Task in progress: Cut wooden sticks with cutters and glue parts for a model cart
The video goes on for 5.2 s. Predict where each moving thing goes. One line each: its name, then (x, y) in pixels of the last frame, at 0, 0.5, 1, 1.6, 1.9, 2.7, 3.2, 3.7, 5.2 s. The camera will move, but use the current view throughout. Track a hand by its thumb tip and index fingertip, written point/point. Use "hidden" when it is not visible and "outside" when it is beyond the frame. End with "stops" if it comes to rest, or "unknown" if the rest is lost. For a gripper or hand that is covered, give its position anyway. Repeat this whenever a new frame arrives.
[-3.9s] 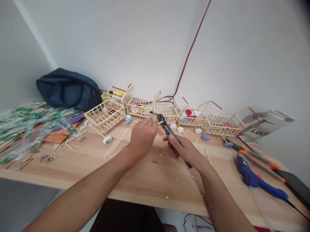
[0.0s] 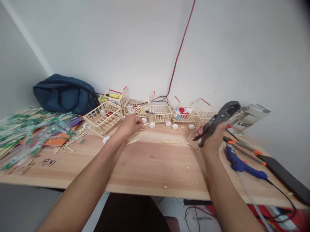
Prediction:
black cutters: (219, 121) (228, 120) (228, 120) (224, 120) (211, 119) (182, 125) (180, 125) (184, 125) (175, 127)
short wooden template stick: (146, 124) hidden hidden hidden hidden (169, 140) (168, 141) (172, 137) (162, 119)
thin wooden stick: hidden hidden hidden hidden (177, 134) (171, 136) (170, 137) (173, 135) (165, 117)
left hand: (143, 127)/(142, 130) (176, 131)/(175, 133) (175, 130)/(176, 132) (179, 132)/(179, 134) (172, 133)/(173, 134) (177, 137)/(173, 141) (176, 138)/(172, 141) (178, 141)/(177, 141) (160, 122)/(163, 124)
right hand: (228, 122)/(203, 126) (236, 123)/(210, 125) (237, 122)/(210, 124) (233, 122)/(208, 125) (213, 119)/(197, 125) (172, 131)/(173, 133) (172, 132)/(173, 136) (173, 131)/(174, 133) (175, 131)/(169, 136)

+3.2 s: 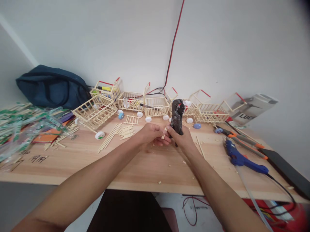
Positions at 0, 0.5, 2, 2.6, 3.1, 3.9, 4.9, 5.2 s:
black cutters: (176, 119) (180, 118) (171, 121) (168, 121) (167, 122) (164, 122) (166, 121) (167, 120)
short wooden template stick: (163, 136) (167, 132) (156, 113) hidden hidden hidden hidden (156, 117)
thin wooden stick: (165, 131) (168, 129) (159, 110) (160, 113) (160, 114) hidden hidden (158, 115)
left hand: (171, 132)/(167, 136) (172, 136)/(172, 136) (154, 116)/(157, 119) (152, 118)/(154, 119) (152, 119)/(154, 121) (151, 123)/(153, 125) (153, 120)/(158, 117) (156, 119)/(161, 117)
right hand: (167, 126)/(169, 130) (169, 126)/(170, 128) (170, 125)/(165, 130) (168, 125)/(163, 132) (166, 127)/(164, 135) (165, 127)/(168, 141) (165, 128)/(168, 137) (166, 128)/(169, 133)

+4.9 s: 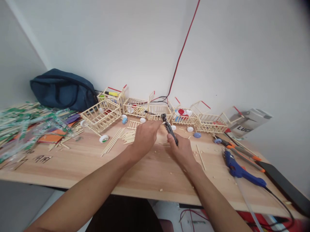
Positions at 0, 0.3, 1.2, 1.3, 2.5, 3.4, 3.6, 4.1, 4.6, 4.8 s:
black cutters: (169, 128) (170, 128) (172, 130) (172, 130) (172, 129) (180, 125) (183, 125) (216, 123) (235, 126) (236, 125)
left hand: (157, 127)/(162, 124) (161, 126)/(165, 125) (164, 125)/(164, 123) (164, 125)/(164, 124) (164, 125)/(162, 127) (127, 132)/(129, 134) (128, 131)/(129, 133) (166, 138)/(165, 138) (186, 136)/(188, 137) (189, 138)/(192, 139)
right hand: (168, 135)/(170, 144) (169, 135)/(171, 140) (172, 134)/(168, 141) (172, 134)/(169, 142) (171, 134)/(174, 147) (181, 130)/(174, 140) (184, 129)/(177, 139) (223, 124)/(200, 129) (241, 126)/(213, 128) (241, 126)/(214, 128)

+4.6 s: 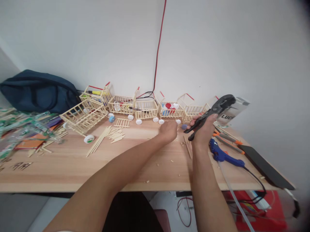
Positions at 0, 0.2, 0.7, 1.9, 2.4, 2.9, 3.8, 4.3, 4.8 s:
black cutters: (212, 114) (212, 113) (176, 116) (164, 121) stops
short wooden template stick: hidden hidden hidden (145, 121) (154, 130) stops
thin wooden stick: hidden hidden (162, 127) (154, 124) (156, 124) stops
left hand: (173, 129)/(175, 129) (176, 130)/(179, 131) (157, 131)/(156, 131) (150, 122)/(148, 123) (157, 130)/(153, 128) (158, 130)/(151, 129) (157, 135)/(158, 132) (159, 133)/(154, 131) (158, 133)/(154, 133)
right hand: (217, 113)/(194, 118) (217, 113)/(195, 118) (168, 120)/(169, 128) (155, 130)/(155, 131) (155, 129)/(156, 133) (155, 130)/(156, 132) (157, 128)/(158, 131) stops

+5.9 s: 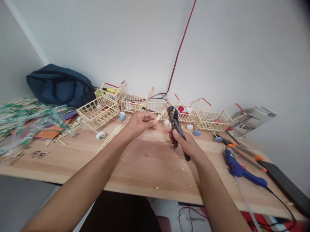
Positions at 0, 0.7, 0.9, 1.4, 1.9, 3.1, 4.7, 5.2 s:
black cutters: (176, 126) (167, 130) (167, 130) (167, 130) (166, 130) (163, 129) (175, 125) (202, 122)
short wooden template stick: (157, 119) (158, 125) (158, 124) (157, 125) (157, 125) (154, 126) hidden hidden
thin wooden stick: (159, 116) (160, 122) (160, 122) (159, 123) (159, 124) (156, 124) hidden hidden
left hand: (161, 123)/(158, 124) (159, 127)/(158, 129) (158, 128)/(159, 127) (158, 128)/(159, 128) (158, 129)/(158, 129) (155, 129)/(155, 129) (127, 131)/(127, 131) (126, 124)/(127, 125)
right hand: (173, 131)/(169, 136) (169, 134)/(163, 142) (169, 133)/(163, 141) (167, 135)/(164, 142) (166, 135)/(165, 144) (162, 135)/(167, 146) (178, 129)/(174, 144) (220, 123)/(196, 130)

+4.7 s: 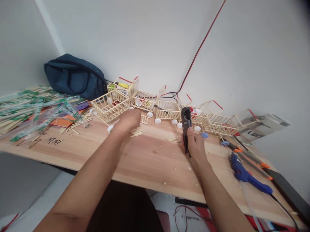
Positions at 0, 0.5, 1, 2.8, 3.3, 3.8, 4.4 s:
black cutters: (186, 124) (215, 124) (253, 132) (247, 126) (244, 125) (239, 125) (198, 123)
thin wooden stick: hidden hidden hidden (188, 142) (188, 142) (183, 140) (177, 138)
left hand: (137, 126)/(137, 126) (136, 119)/(137, 121) (174, 131)/(172, 131) (170, 140)/(171, 140) (174, 138)/(171, 142) (198, 141)/(196, 144) (188, 139)/(177, 140)
right hand: (190, 128)/(183, 143) (235, 126)/(208, 131) (278, 138)/(236, 132) (261, 131)/(223, 130) (258, 130)/(219, 129) (253, 130)/(219, 130) (186, 130)/(182, 128)

